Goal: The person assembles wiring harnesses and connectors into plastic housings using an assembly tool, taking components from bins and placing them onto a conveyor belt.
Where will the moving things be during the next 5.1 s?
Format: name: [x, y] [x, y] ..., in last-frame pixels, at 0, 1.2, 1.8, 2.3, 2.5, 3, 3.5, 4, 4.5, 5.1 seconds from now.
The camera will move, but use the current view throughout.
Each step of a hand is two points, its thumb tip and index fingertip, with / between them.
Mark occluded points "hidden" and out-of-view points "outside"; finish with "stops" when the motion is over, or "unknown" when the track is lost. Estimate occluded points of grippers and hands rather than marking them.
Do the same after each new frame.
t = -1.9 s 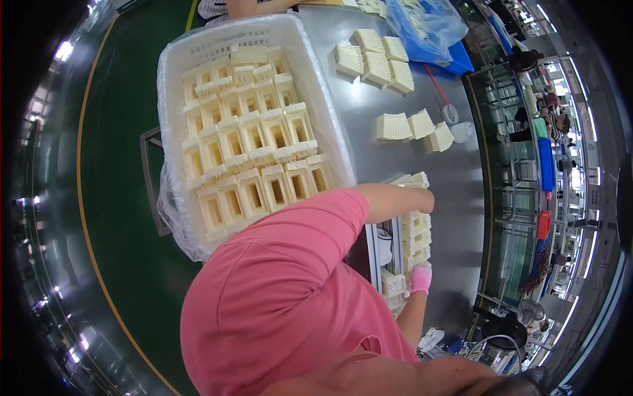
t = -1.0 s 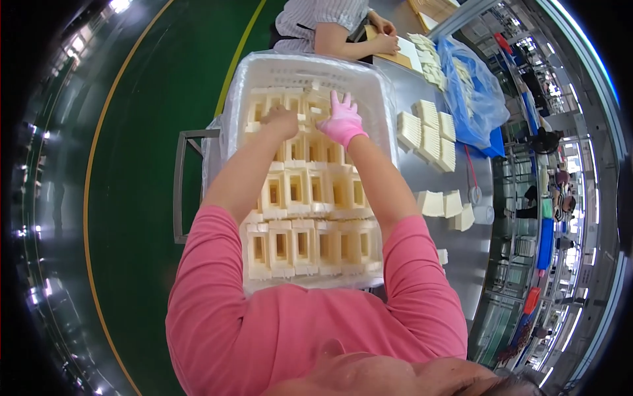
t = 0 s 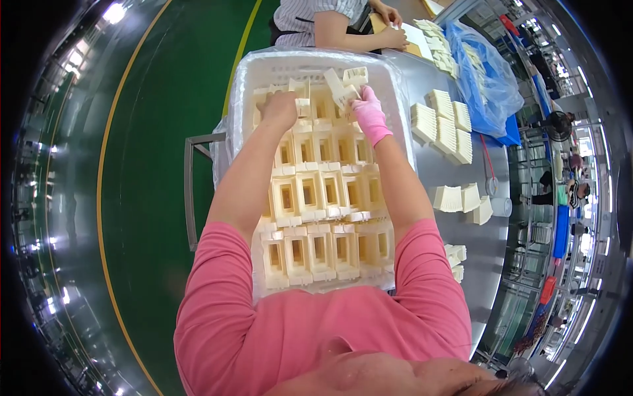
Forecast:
bunch of cream plastic housings: [346, 86] [465, 286] [445, 296] [445, 304] [437, 305] stops
bunch of cream plastic housings: [298, 100] [378, 117] [456, 277] [456, 276] [457, 276] [456, 290] [452, 297] stops
row of cream plastic housings: [412, 353] [412, 353] [412, 353] [412, 353] [412, 353] [412, 353] [412, 353] [395, 351] [391, 349] [376, 338]
left hand: [286, 110]/[291, 106] [363, 122]/[366, 110] [440, 277]/[446, 275] [435, 289]/[452, 277] [439, 286]/[454, 274] [457, 290]/[468, 281] [419, 327]/[437, 327] [403, 332]/[419, 332] [425, 308]/[427, 302] [415, 318]/[423, 304]
right hand: [346, 100]/[350, 90] [461, 300]/[466, 294] [439, 309]/[447, 301] [440, 317]/[451, 309] [442, 318]/[454, 309] [452, 336]/[460, 328] [410, 359]/[419, 358] [408, 363]/[415, 361] [393, 395]/outside [393, 394]/[390, 394]

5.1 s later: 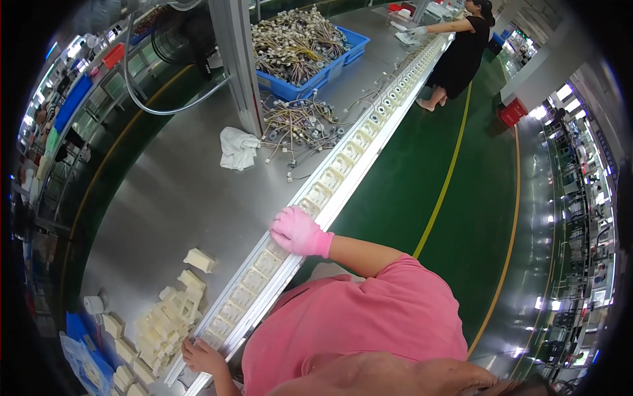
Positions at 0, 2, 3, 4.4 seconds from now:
wire harness with round gray component: hidden [314, 120] [356, 100] [376, 112]
left hand: [196, 337]/[184, 336] [283, 158]/[269, 154] [340, 95]/[348, 92] [371, 120]/[367, 116]
right hand: [275, 234]/[279, 232] [313, 120]/[315, 121] [360, 99]/[351, 84] [377, 115]/[372, 111]

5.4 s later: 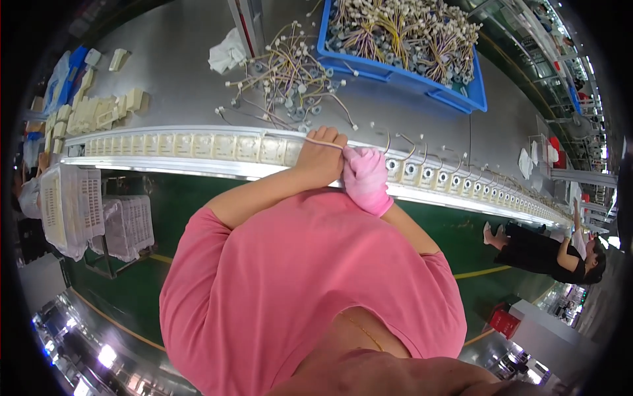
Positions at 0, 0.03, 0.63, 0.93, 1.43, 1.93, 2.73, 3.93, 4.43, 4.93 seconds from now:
wire harness with round gray component: [344, 151] [344, 151] [350, 152] [348, 153] [344, 151] [344, 152] [359, 157] stops
wire harness with round gray component: hidden hidden hidden hidden hidden hidden [330, 96] [320, 148] stops
left hand: [340, 155]/[341, 146] [340, 155]/[342, 146] [342, 154]/[340, 150] [344, 153]/[343, 149] [344, 151]/[345, 144] [345, 155]/[348, 149] [334, 120]/[333, 88] [317, 152]/[315, 146] stops
right hand: [347, 163]/[344, 152] [350, 162]/[345, 148] [361, 159]/[355, 146] [360, 162]/[359, 153] [353, 156]/[355, 152] [364, 158]/[368, 155] [335, 98]/[334, 105] [323, 159]/[327, 153] [323, 158]/[325, 150] [332, 151]/[331, 142]

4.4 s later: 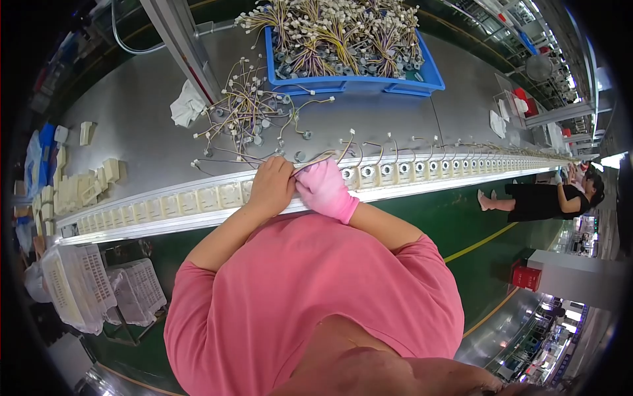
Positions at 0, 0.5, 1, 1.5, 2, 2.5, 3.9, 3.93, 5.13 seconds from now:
wire harness with round gray component: [295, 175] [297, 173] [301, 172] [304, 170] [309, 170] [319, 181] stops
wire harness with round gray component: [307, 135] [307, 135] [307, 135] [307, 135] [307, 135] [313, 136] [276, 179] stops
left hand: [292, 180]/[290, 171] [295, 179]/[292, 173] [297, 178]/[294, 173] [300, 174]/[299, 170] [302, 178]/[303, 171] [302, 177]/[300, 172] [275, 182]/[271, 180] [275, 181]/[271, 179] [281, 184]/[280, 176]
right hand: [302, 184]/[302, 176] [308, 175]/[305, 167] [305, 174]/[312, 169] [311, 172]/[312, 169] [316, 173]/[321, 171] [311, 141]/[315, 130] [282, 188]/[287, 174] [282, 187]/[287, 173] [279, 187]/[259, 172]

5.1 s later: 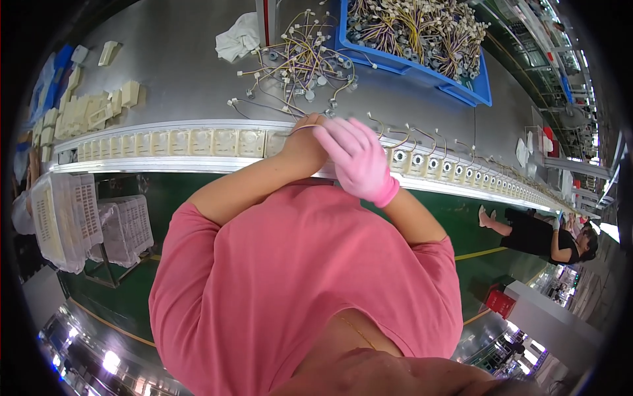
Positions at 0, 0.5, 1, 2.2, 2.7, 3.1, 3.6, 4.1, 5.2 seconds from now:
wire harness with round gray component: hidden hidden hidden hidden hidden hidden [344, 120] [342, 61] [302, 140]
left hand: [326, 145]/[327, 137] [327, 142]/[328, 139] [328, 141]/[327, 135] [332, 139]/[329, 134] [330, 142]/[332, 135] [334, 146]/[334, 136] [320, 138]/[325, 123] [332, 113]/[340, 123] [303, 144]/[302, 136]
right hand: [336, 148]/[322, 126] [347, 140]/[336, 118] [343, 147]/[337, 128] [343, 136]/[344, 133] [348, 142]/[353, 140] [350, 141]/[354, 139] [352, 126]/[357, 119] [345, 59]/[348, 55] [310, 153]/[308, 130]

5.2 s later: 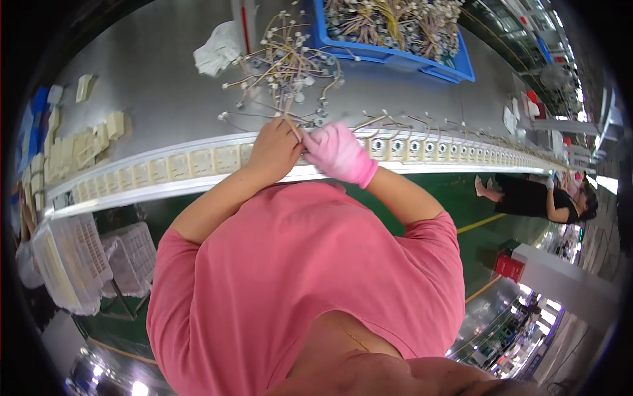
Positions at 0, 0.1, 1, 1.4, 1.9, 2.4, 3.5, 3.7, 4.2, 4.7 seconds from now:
wire harness with round gray component: [302, 145] [308, 144] [296, 145] [285, 150] [292, 143] [279, 150] [293, 151] stops
wire harness with round gray component: hidden hidden hidden hidden hidden hidden [324, 102] [332, 80] [310, 80] [297, 112]
left hand: [302, 148]/[300, 140] [298, 147]/[297, 137] [300, 146]/[300, 138] [306, 142]/[304, 135] [304, 142]/[303, 135] [309, 139]/[306, 134] [308, 142]/[305, 138] [307, 141]/[304, 136] [308, 133]/[308, 127] [289, 96]/[289, 114]
right hand: [310, 154]/[304, 133] [308, 155]/[302, 134] [313, 140]/[296, 114] [324, 143]/[312, 122] [317, 138]/[323, 133] [319, 136]/[321, 135] [324, 107]/[334, 106] [325, 90]/[332, 91] [309, 74]/[307, 77] [296, 106]/[287, 90]

